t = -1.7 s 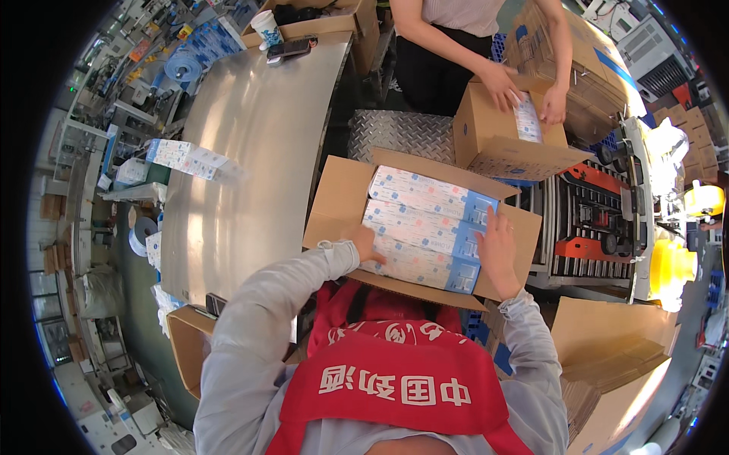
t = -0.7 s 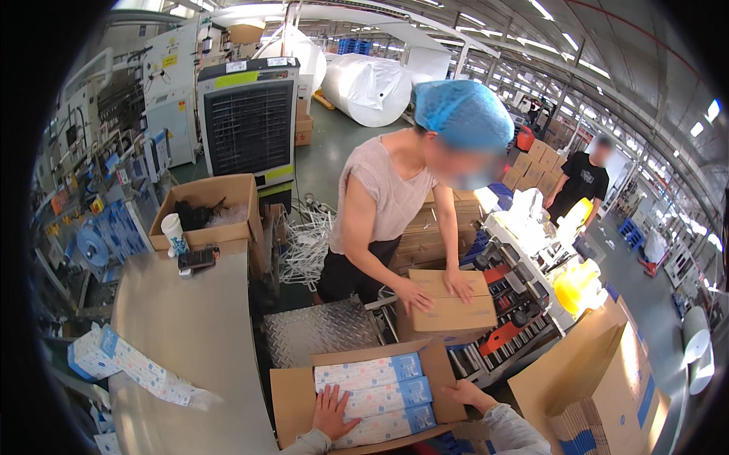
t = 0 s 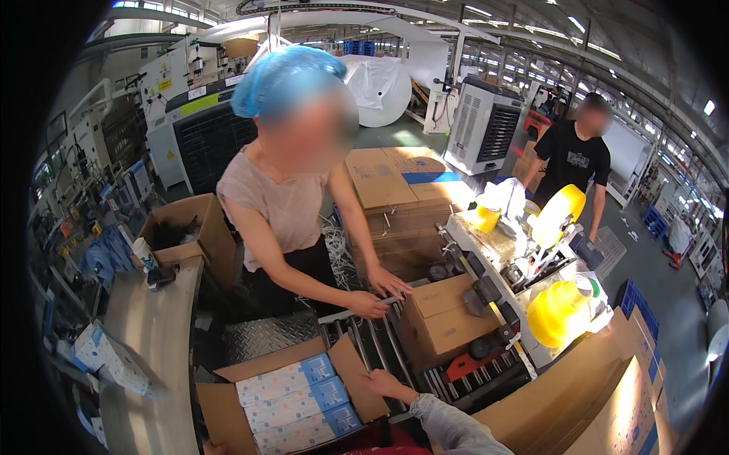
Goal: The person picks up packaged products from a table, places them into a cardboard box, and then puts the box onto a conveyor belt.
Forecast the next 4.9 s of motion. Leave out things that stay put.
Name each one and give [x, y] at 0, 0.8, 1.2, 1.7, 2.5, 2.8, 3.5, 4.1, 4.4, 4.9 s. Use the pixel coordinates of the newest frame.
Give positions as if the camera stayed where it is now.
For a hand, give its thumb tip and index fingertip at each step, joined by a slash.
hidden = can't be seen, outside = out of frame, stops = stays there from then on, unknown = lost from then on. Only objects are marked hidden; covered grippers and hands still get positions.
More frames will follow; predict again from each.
brown cardboard box: [294, 404] [362, 373] [381, 340] [431, 312] [439, 327] [439, 327] hidden hidden hidden hidden
brown cardboard box: [621, 415] [621, 415] [621, 415] [621, 415] outside outside [269, 426] [296, 395] [304, 393] [300, 424]
left hand: [228, 441]/[223, 438] [344, 394]/[306, 371] [336, 371]/[318, 369] [381, 333]/[364, 329] [318, 426]/[322, 416] [274, 404]/[277, 399] [177, 368]/[176, 354] [211, 386]/[190, 358] [276, 406]/[260, 367] [292, 454]/[293, 440]
right hand: [358, 377]/[371, 385] [387, 361]/[391, 340] [399, 355]/[400, 333] [435, 321]/[437, 306] outside outside outside [369, 374]/[388, 358] [327, 381]/[350, 351] [329, 392]/[325, 374]

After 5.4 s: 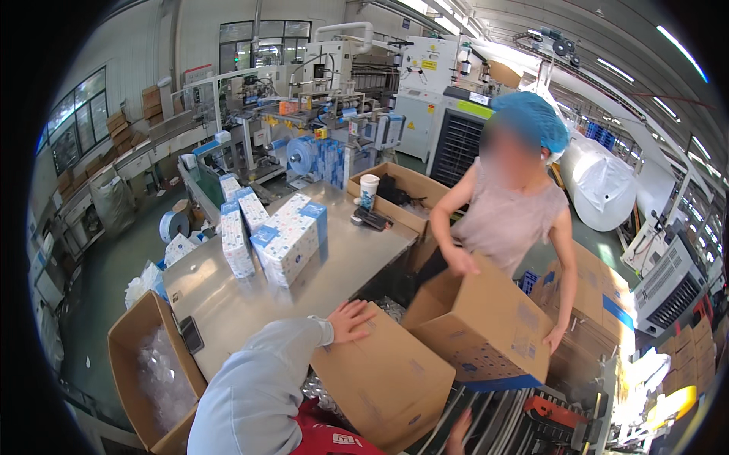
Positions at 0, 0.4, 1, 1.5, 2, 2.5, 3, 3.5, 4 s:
brown cardboard box: [382, 381] [406, 374] [392, 404] [398, 414] [380, 395] [337, 369] stops
blue and white tissue pack: [236, 239] [236, 239] [236, 239] [236, 239] [236, 239] [222, 237] [221, 246] [241, 267] [354, 414]
blue and white tissue pack: [253, 213] [253, 213] [253, 213] [253, 213] [253, 213] [253, 213] [246, 263] [256, 320] [442, 350]
left hand: [365, 338]/[373, 316] [356, 333]/[367, 345] [367, 374]/[363, 355] [361, 385]/[349, 362] [249, 294]/[249, 288] [240, 259]/[234, 237] [230, 277]/[230, 253] [240, 273]/[227, 248] [335, 415]/[360, 402]
right hand: [462, 407]/[458, 403] [460, 442]/[473, 435] [406, 425]/[424, 403] [442, 439]/[458, 444] [412, 426]/[430, 434] [278, 306]/[280, 299] [245, 329]/[243, 325] [276, 331]/[263, 309] [431, 407]/[473, 389]

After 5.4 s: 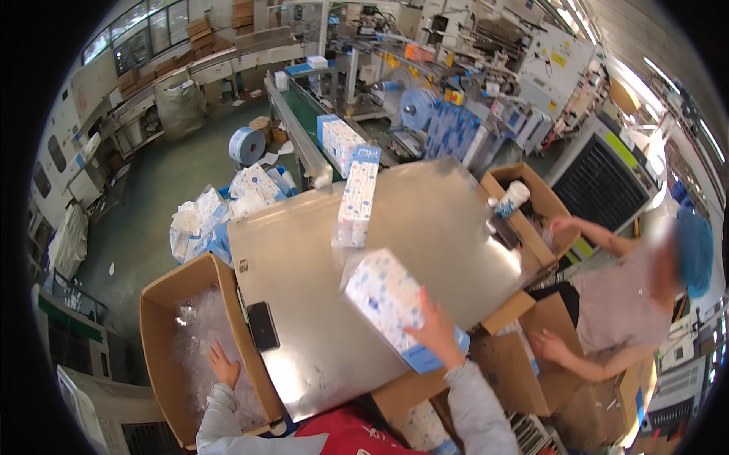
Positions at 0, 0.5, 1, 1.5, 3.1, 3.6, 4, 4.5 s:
blue and white tissue pack: [399, 309] [463, 420] [446, 407] [460, 421] stops
blue and white tissue pack: [358, 199] [358, 199] [358, 199] [375, 214] [362, 312] [377, 316] [368, 308] [370, 306]
left hand: [231, 356]/[216, 340] [231, 372]/[226, 367] [408, 426]/[412, 419] [375, 249]/[372, 212] [376, 336]/[356, 329] [393, 339]/[361, 336] [383, 335]/[379, 331] [388, 335]/[388, 340]
right hand: [402, 336]/[419, 293] [462, 450]/[483, 438] [445, 418]/[450, 403] [460, 427]/[464, 419] [426, 402]/[428, 391] [412, 410]/[414, 399] [402, 406]/[404, 394] [394, 408]/[395, 397]

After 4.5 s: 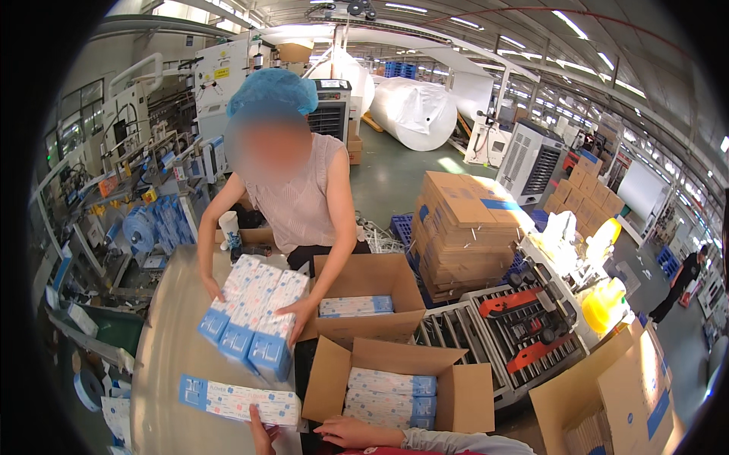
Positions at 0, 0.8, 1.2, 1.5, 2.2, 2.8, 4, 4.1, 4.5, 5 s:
blue and white tissue pack: [239, 400] [237, 399] [269, 400] [242, 400] [223, 412] [218, 447] [196, 421] [191, 386] [430, 327] [405, 417]
blue and white tissue pack: [82, 320] [82, 320] [82, 320] [82, 320] [185, 409] [157, 430] [191, 392] [208, 351] [431, 400] [413, 386]
blue and white tissue pack: hidden hidden hidden [66, 334] [66, 334] [149, 335] [224, 359] [264, 319] [452, 428] [411, 359]
left hand: [251, 408]/[265, 408] [250, 406]/[262, 406] [259, 405]/[252, 404] [248, 409]/[215, 417] [228, 429]/[201, 427] [235, 443]/[196, 447] [219, 453]/[207, 433] [231, 444]/[217, 420] [353, 362]/[375, 321] [394, 402]/[401, 356]
right hand: [325, 439]/[316, 432] [335, 432]/[330, 426] [307, 389]/[303, 387] [211, 380]/[213, 376] [241, 381]/[241, 377] [165, 339]/[156, 311] [262, 400]/[256, 386] [299, 404]/[285, 380] [442, 450]/[430, 431] [477, 378]/[478, 371]

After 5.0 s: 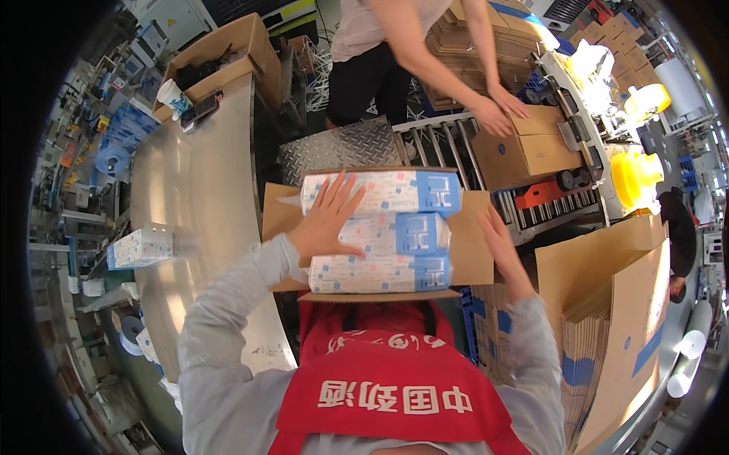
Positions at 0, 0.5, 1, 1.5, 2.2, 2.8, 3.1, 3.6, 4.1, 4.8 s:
brown cardboard box: [378, 239] [378, 239] [365, 236] [445, 169] [483, 158] [536, 132] [563, 146] [563, 146] [563, 146] hidden
brown cardboard box: [627, 341] [627, 341] [627, 341] [627, 341] [627, 341] [627, 341] [627, 341] [666, 338] [426, 258] [405, 210]
blue and white tissue pack: [379, 274] [379, 274] [379, 274] [441, 208] hidden hidden hidden hidden hidden hidden
blue and white tissue pack: [379, 234] [363, 246] [371, 243] [410, 189] hidden hidden hidden hidden hidden hidden
blue and white tissue pack: [382, 193] [361, 210] [361, 210] [408, 153] hidden hidden hidden hidden hidden hidden
left hand: [364, 251]/[368, 190] [354, 255]/[342, 220] [328, 247]/[321, 224] [345, 266]/[316, 241] [421, 190]/[385, 178] [482, 149]/[458, 139] [492, 171]/[478, 158] [395, 232]/[395, 221] [269, 213]/[265, 199] [287, 239]/[249, 202]
right hand: [473, 224]/[476, 211] [396, 251]/[400, 220] [459, 239]/[458, 242] [476, 178]/[486, 190] [484, 204]/[484, 181] [524, 154]/[534, 137] [529, 169]/[536, 160] [643, 352]/[658, 336] [622, 356]/[615, 308] [478, 185]/[491, 171]

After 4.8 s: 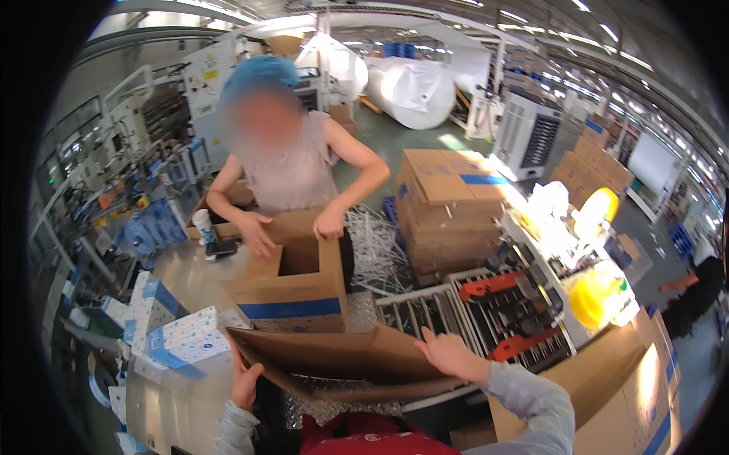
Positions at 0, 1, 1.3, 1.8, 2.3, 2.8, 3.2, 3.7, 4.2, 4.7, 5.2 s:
brown cardboard box: [347, 364] [338, 372] [322, 368] [293, 367] [292, 374] [360, 373] [361, 369] [351, 365] [328, 377] [343, 379] [343, 379]
blue and white tissue pack: hidden hidden hidden hidden hidden [107, 320] [107, 320] [107, 320] [107, 320] [121, 342] [173, 364]
blue and white tissue pack: hidden hidden hidden hidden hidden hidden hidden hidden [95, 335] [95, 335] [128, 332]
left hand: [259, 369]/[236, 334] [328, 406]/[312, 374] [300, 382]/[291, 353] [246, 365]/[232, 345] [235, 364]/[222, 345] [262, 380]/[277, 376] [319, 381]/[306, 367] [292, 365]/[284, 351] [245, 396]/[252, 397] [174, 352]/[150, 336] [149, 325]/[145, 329]
right hand: [414, 347]/[428, 334] [353, 337]/[345, 318] [347, 359]/[354, 349] [366, 381]/[360, 388] [348, 389]/[348, 392] [441, 376]/[433, 367] [304, 416]/[307, 398] [417, 370]/[432, 362] [387, 379]/[385, 372] [250, 386]/[238, 367] [219, 391]/[197, 377]

